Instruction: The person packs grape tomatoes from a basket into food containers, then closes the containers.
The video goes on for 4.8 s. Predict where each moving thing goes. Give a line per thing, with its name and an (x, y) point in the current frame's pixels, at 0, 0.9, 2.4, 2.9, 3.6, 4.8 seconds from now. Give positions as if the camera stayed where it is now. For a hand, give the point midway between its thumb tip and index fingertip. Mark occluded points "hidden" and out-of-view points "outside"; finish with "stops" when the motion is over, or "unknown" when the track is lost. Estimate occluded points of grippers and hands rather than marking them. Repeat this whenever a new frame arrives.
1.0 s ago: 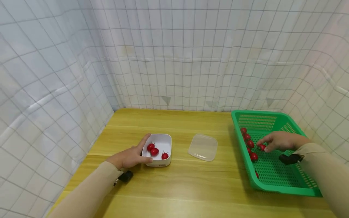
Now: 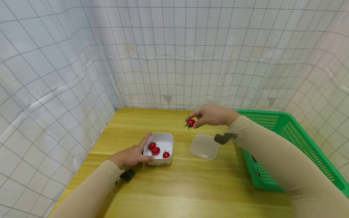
red grape tomato: (191, 123) (163, 135) (153, 144) stops
right hand: (183, 125) (156, 137) (215, 115) (248, 134) (252, 152) (251, 158)

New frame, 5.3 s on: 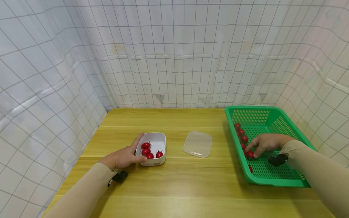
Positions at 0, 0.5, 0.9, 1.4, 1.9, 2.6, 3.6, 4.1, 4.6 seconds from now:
red grape tomato: (250, 154) (252, 154) (253, 153) (253, 150) (255, 139) (237, 121) (178, 124) (158, 134) (153, 139)
right hand: (244, 154) (246, 154) (246, 154) (247, 150) (248, 139) (230, 123) (172, 127) (152, 137) (147, 140)

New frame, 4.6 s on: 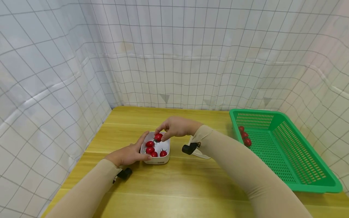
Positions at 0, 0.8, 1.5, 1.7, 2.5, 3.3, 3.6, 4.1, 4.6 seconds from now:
red grape tomato: (158, 137) (162, 140) (165, 142) stops
right hand: (153, 138) (150, 140) (196, 113) (220, 115) (243, 140) (243, 142) stops

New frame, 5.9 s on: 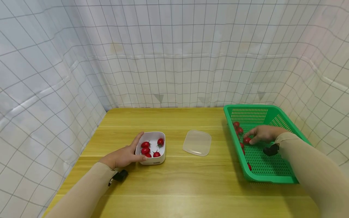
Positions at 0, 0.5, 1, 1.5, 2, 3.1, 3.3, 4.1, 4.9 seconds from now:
red grape tomato: (247, 140) (247, 141) (247, 141) (247, 141) (246, 141) (235, 115) (218, 112) (162, 130) (154, 137)

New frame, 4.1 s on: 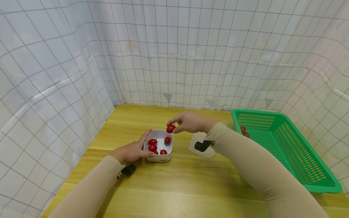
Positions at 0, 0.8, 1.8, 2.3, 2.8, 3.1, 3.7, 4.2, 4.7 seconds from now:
red grape tomato: (171, 128) (162, 135) (161, 142) stops
red grape tomato: (253, 157) (253, 157) (253, 157) (253, 157) (253, 157) (255, 157) (258, 153) stops
right hand: (165, 130) (157, 135) (187, 119) (242, 132) (248, 154) (248, 157) (250, 151) stops

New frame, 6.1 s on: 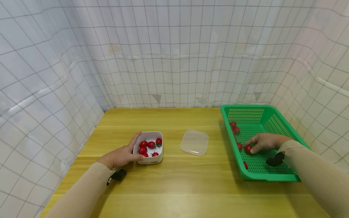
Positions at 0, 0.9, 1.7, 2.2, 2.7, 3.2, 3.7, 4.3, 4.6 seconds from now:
red grape tomato: (248, 149) (248, 149) (248, 149) (251, 140) (233, 118) (187, 118) (159, 129) (148, 138) (147, 148)
right hand: (242, 149) (241, 150) (242, 149) (244, 140) (225, 121) (181, 121) (152, 132) (142, 139) (137, 141)

